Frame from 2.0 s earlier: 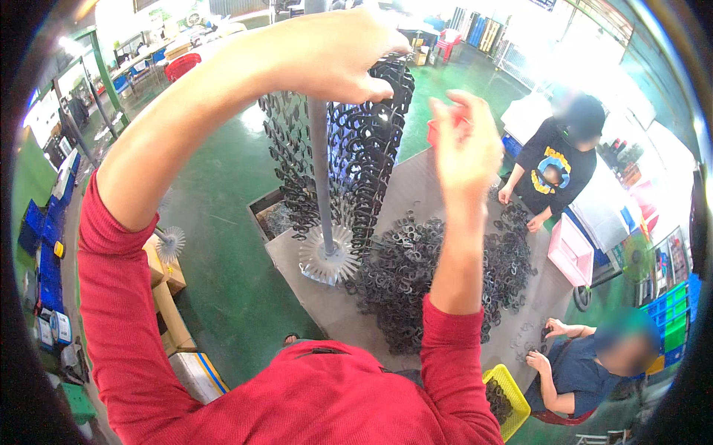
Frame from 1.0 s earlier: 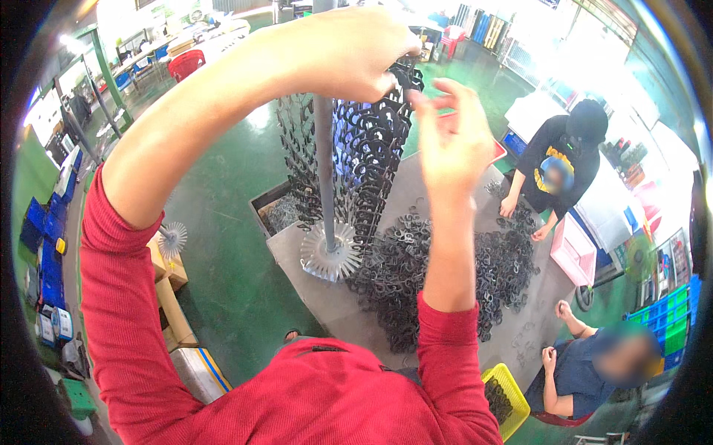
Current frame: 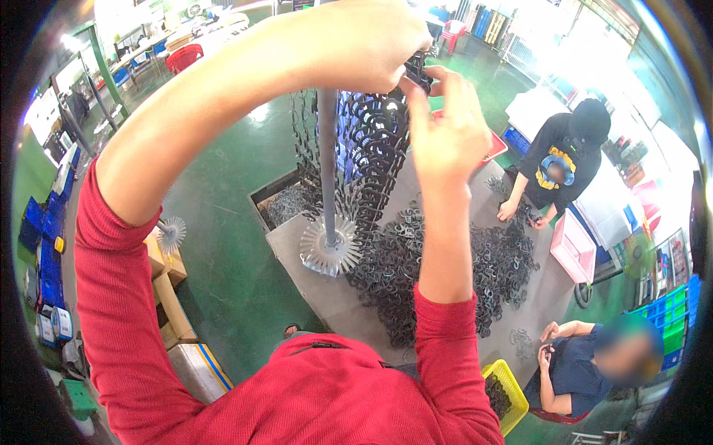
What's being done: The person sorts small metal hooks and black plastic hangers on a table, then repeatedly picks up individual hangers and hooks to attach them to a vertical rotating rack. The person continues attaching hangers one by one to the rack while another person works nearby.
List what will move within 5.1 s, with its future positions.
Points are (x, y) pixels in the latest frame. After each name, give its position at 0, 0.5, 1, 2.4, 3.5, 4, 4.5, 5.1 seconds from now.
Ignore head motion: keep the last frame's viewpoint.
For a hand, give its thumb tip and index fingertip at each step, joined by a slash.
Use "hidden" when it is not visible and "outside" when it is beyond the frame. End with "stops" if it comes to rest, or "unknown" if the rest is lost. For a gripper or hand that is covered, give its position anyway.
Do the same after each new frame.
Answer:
chain of black hangers: (392, 167) (410, 187) hidden hidden hidden hidden hidden hidden
chain of black hangers: hidden hidden hidden hidden (387, 177) (458, 199) hidden hidden
left hand: (392, 69)/(403, 56) (388, 58)/(405, 55) (384, 66)/(388, 56) (383, 67)/(397, 60) (391, 69)/(399, 63) (372, 59)/(412, 42) (381, 64)/(386, 57) (374, 57)/(392, 45)
right hand: (413, 84)/(434, 76) (478, 104)/(462, 107) (423, 86)/(440, 75) (423, 83)/(416, 85) (427, 75)/(432, 78) (494, 133)/(503, 136) (411, 72)/(410, 69) (468, 161)/(484, 156)

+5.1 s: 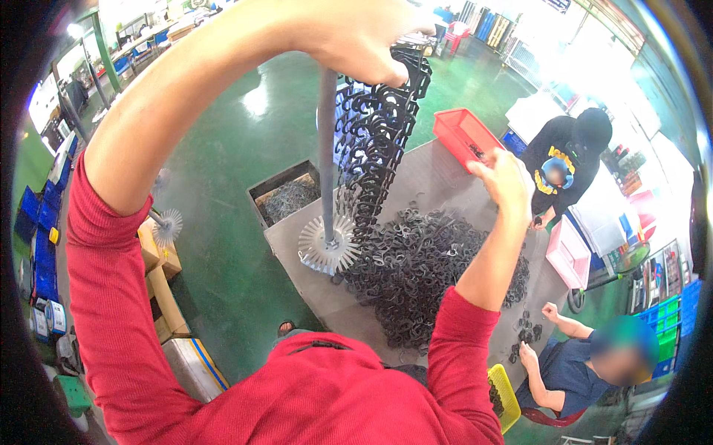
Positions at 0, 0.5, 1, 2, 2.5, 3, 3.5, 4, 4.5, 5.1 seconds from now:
metal rack with spoked discs: (326, 152) (328, 177) (335, 181) (339, 161) (337, 161) (336, 161) (335, 161) (340, 157) (329, 150) (329, 149)
chain of black hangers: hidden (384, 184) (450, 201) hidden hidden hidden hidden hidden hidden hidden
chain of black hangers: hidden hidden hidden (402, 174) (407, 217) hidden hidden hidden hidden hidden
chain of black hangers: hidden hidden hidden hidden hidden hidden (390, 177) (425, 200) hidden hidden
left hand: (391, 56)/(408, 44) (381, 50)/(415, 50) (387, 52)/(419, 41) (392, 59)/(415, 60) unknown
right hand: (472, 164)/(487, 159) (422, 61)/(415, 66) (511, 130)/(507, 134) (436, 77)/(433, 80) (478, 124)/(474, 123) (470, 214)/(479, 204) (410, 75)/(424, 68) (489, 123)/(477, 118) (443, 96)/(458, 85) (512, 134)/(507, 140)

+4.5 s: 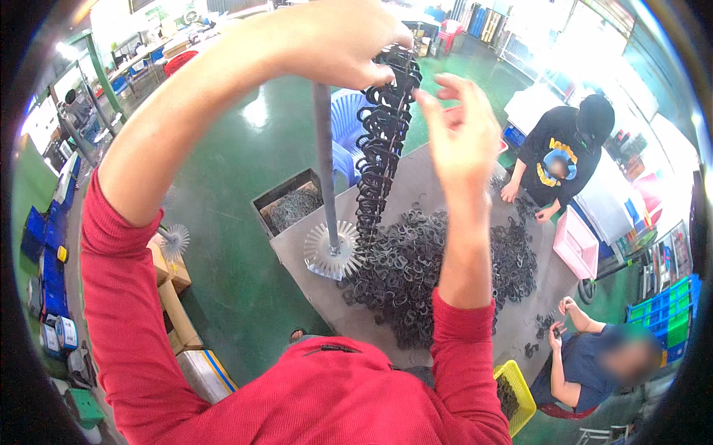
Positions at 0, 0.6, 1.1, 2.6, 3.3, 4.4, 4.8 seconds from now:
chain of black hangers: hidden hidden hidden hidden (379, 166) (388, 174) (469, 195)
left hand: (385, 67)/(402, 52) (375, 53)/(398, 44) (374, 59)/(399, 49) (371, 61)/(382, 53) (370, 65)/(385, 44) (371, 63)/(391, 49) (364, 60)/(394, 42)
right hand: (433, 97)/(447, 86) (508, 130)/(503, 137) (403, 72)/(411, 72) (407, 64)/(417, 72) (477, 103)/(489, 98) (399, 74)/(413, 68) (515, 138)/(511, 139)

